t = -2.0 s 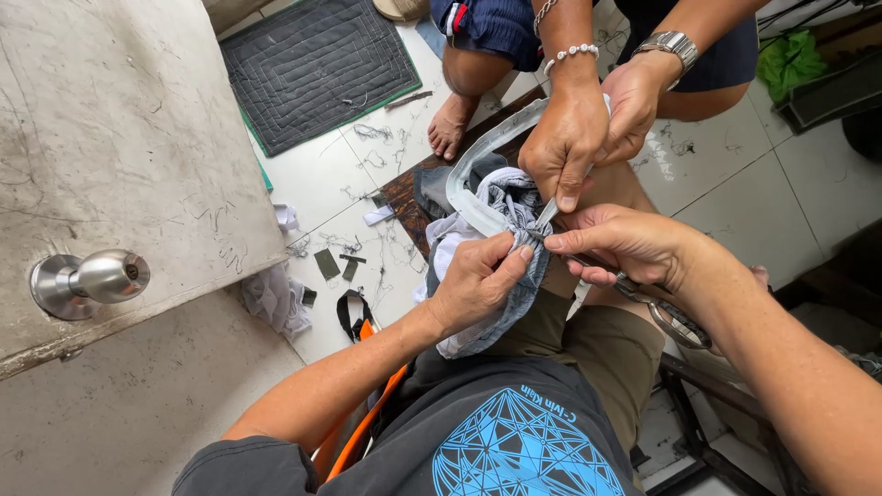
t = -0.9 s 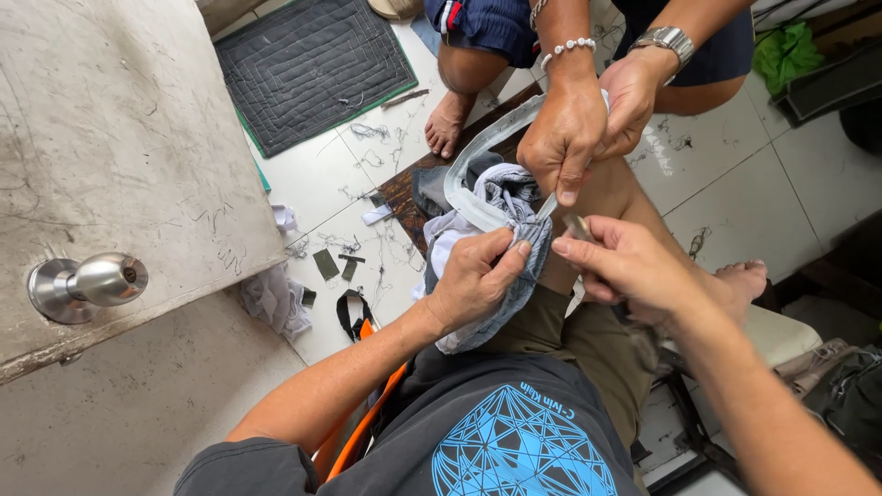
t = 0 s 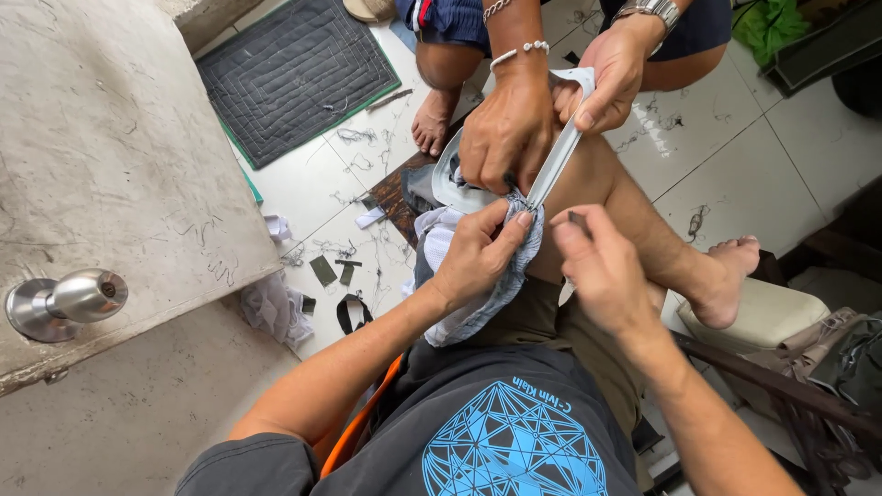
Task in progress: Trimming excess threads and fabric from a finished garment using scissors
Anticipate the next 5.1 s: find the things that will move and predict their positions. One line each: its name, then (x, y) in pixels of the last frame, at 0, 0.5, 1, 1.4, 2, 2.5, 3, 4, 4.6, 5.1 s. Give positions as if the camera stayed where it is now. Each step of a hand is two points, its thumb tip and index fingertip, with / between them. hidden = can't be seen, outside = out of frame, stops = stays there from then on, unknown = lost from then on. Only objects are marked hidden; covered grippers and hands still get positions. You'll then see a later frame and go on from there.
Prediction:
metal tailor's scissors: (595, 269) (658, 270) (655, 251) (654, 247) (614, 236) (562, 255) (560, 263) (613, 240) (603, 235) (610, 237)
grey-blue denim garment: (471, 255) (466, 242) (469, 227) (469, 223) (470, 219) (470, 221) (478, 217) (465, 201) stops
left hand: (524, 213)/(509, 240) (520, 216)/(506, 238) (525, 203)/(516, 223) (524, 199)/(516, 220) (525, 198)/(514, 219) (523, 193)/(516, 220) (536, 176)/(525, 205) (514, 185)/(506, 228) stops
right hand: (567, 227)/(556, 224) (554, 234)/(563, 227) (552, 213)/(560, 208) (553, 205)/(563, 206) (554, 186)/(559, 192) (541, 209)/(541, 220) (545, 201)/(543, 217) (544, 192)/(556, 207) (532, 185)/(550, 200) (542, 187)/(559, 200)

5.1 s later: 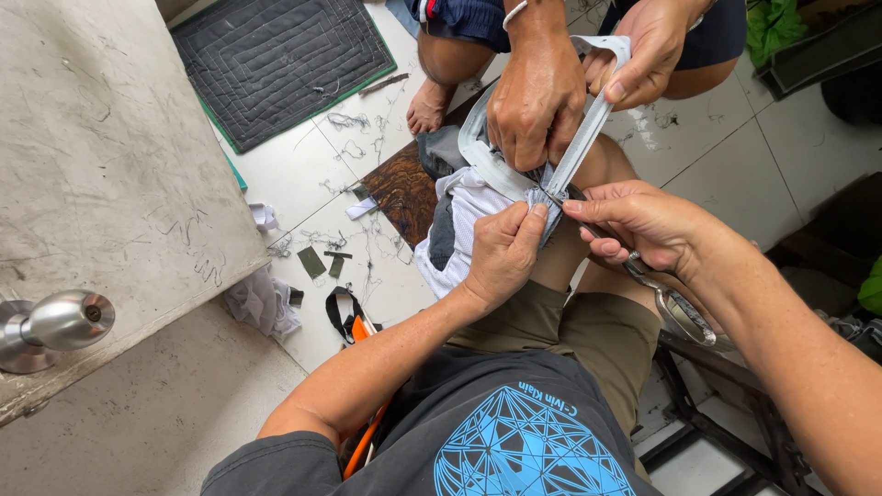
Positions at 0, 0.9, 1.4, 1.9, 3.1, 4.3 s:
metal tailor's scissors: (634, 263) (627, 267) (629, 269) (636, 274) (570, 275) (603, 289)
grey-blue denim garment: (482, 214) (485, 216) (487, 216) (491, 212) (496, 229) (479, 237)
left hand: (538, 202)/(523, 246) (542, 204)/(527, 243) (545, 203)/(533, 242) (552, 201)/(536, 240) (552, 196)/(539, 224) (539, 208)/(535, 221)
right hand: (565, 206)/(582, 220) (557, 203)/(575, 217) (560, 203)/(578, 214) (570, 203)/(590, 216) (563, 208)/(557, 223) (602, 211)/(573, 222)

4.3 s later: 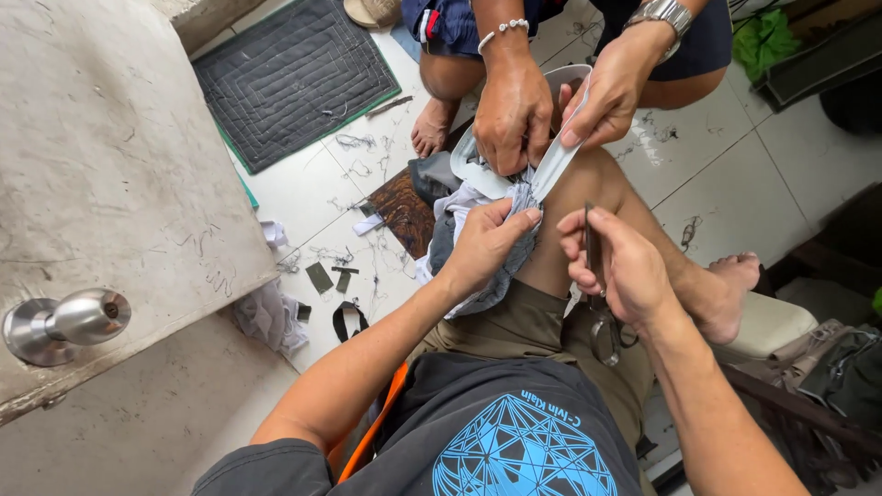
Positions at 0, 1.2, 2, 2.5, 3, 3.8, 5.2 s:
metal tailor's scissors: (595, 287) (596, 282) (590, 291) (594, 286) (582, 258) (562, 270) (617, 273)
left hand: (533, 212)/(529, 225) (534, 209)/(530, 235) (522, 211)/(518, 236) (531, 213)/(514, 244) (537, 210)/(516, 235) (525, 188)/(537, 197) (524, 231)/(512, 268)
right hand: (590, 211)/(564, 223) (549, 206)/(555, 226) (547, 219)/(551, 234) (554, 213)/(557, 232) (538, 196)/(547, 209) (540, 216)/(541, 230) (614, 222)/(591, 238)

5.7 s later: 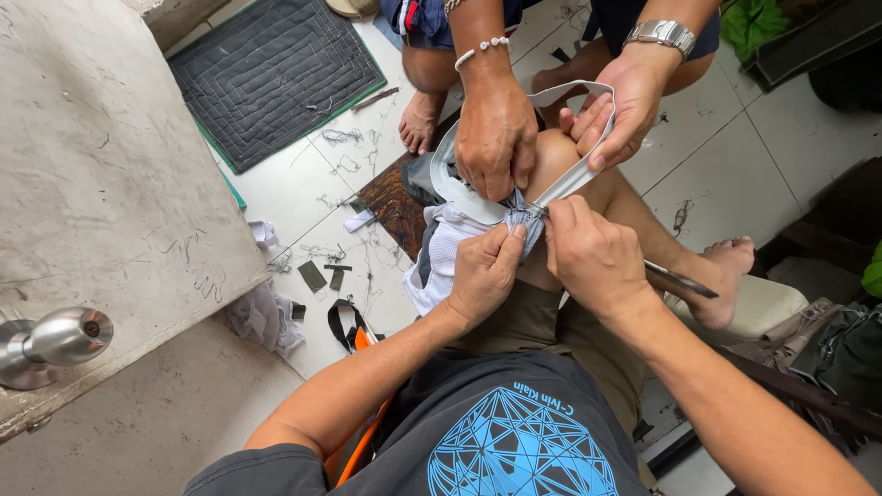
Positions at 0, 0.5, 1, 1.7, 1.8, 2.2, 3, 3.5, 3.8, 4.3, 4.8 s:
metal tailor's scissors: (637, 265) (569, 275) (552, 287) (771, 401) (767, 414) (767, 365) (743, 446) (777, 413) (747, 427) (735, 241) (719, 206)
grey-blue denim garment: (466, 237) (440, 229) (432, 326) (587, 327) (601, 342) (599, 326) (594, 334) (586, 333) (580, 332) (577, 309) (539, 274)
left hand: (518, 224)/(509, 261) (441, 211)/(441, 237) (428, 357)/(396, 346) (584, 282)/(584, 277) (597, 282)/(600, 284) (660, 370)/(622, 344) (709, 446)/(635, 403) (645, 400)/(585, 418) (657, 370)/(596, 377) (630, 246)/(608, 276) (572, 208)/(539, 244)
right hand: (549, 217)/(553, 214) (536, 247)/(537, 245) (497, 286)/(518, 216) (722, 353)/(743, 333) (690, 357)/(740, 330) (721, 314)/(713, 337) (750, 377)/(722, 382) (765, 360)/(745, 370) (706, 374)/(694, 395) (695, 206)/(709, 208) (695, 161)/(693, 156)

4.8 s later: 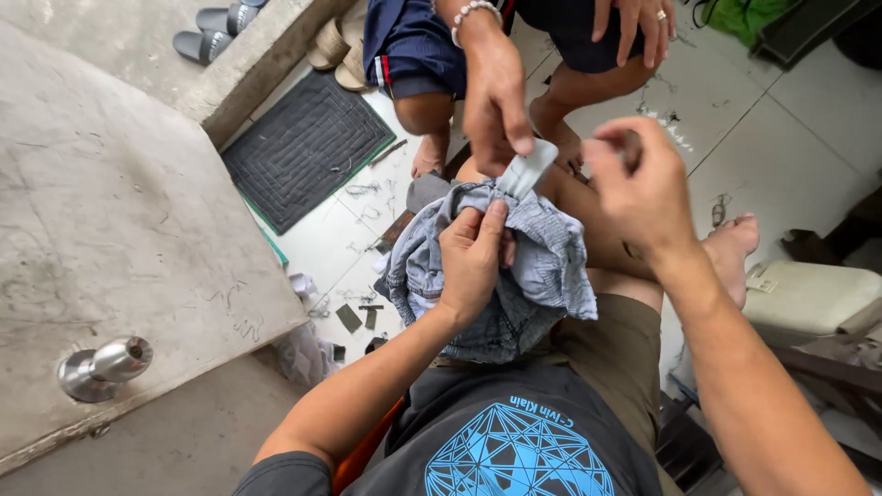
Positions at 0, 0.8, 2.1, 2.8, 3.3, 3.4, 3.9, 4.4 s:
metal tailor's scissors: (630, 179) (633, 252) (598, 227) (609, 209) (615, 214) (617, 214) (623, 213) (608, 220)
grey-blue denim garment: (485, 269) (467, 262) stops
left hand: (502, 205)/(481, 242) (505, 202)/(490, 238) (501, 206)/(502, 237) (505, 210)/(503, 241) stops
right hand: (593, 144)/(596, 140) (577, 201)/(598, 217) (524, 191)/(530, 207) (531, 188)/(550, 196) (536, 190)/(554, 199) (536, 192)/(555, 199) (540, 192)/(563, 197) (528, 194)/(547, 202)

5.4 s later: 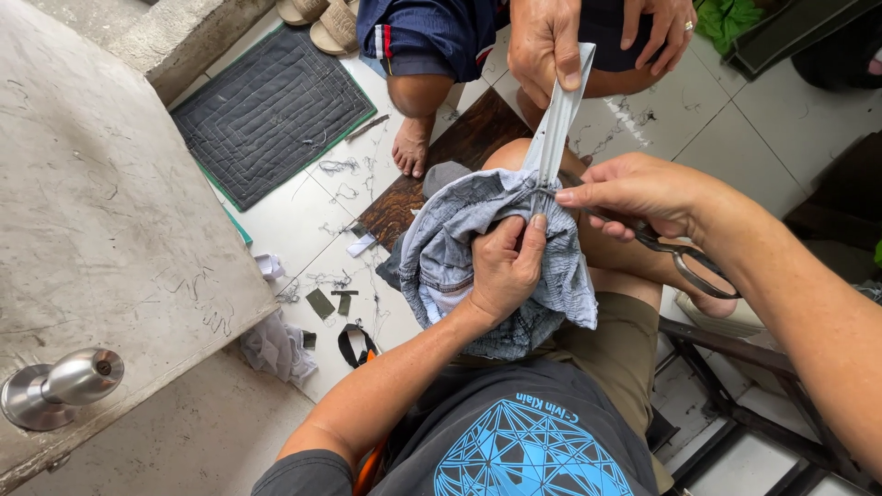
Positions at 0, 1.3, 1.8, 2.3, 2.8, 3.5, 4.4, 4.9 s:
metal tailor's scissors: (645, 237) (615, 212) (602, 196) (621, 209) (623, 208) (686, 182) (696, 197) (678, 158)
grey-blue denim garment: (492, 262) (499, 253) (500, 250) (531, 259) (527, 259) (497, 242) (486, 242) (479, 231)
left hand: (536, 217)/(528, 253) (570, 201)/(558, 214) (563, 209)/(567, 194) (598, 162)/(585, 156) (587, 139)/(573, 144) (566, 202)/(572, 197) (557, 197)/(568, 210) (562, 192)/(566, 193)
right hand: (557, 198)/(578, 207) (575, 189)/(580, 192) (559, 182)/(562, 196) (585, 187)/(584, 202) (587, 189)/(582, 206) (616, 172)/(582, 153) (620, 167)/(640, 180) (595, 141)/(616, 142)

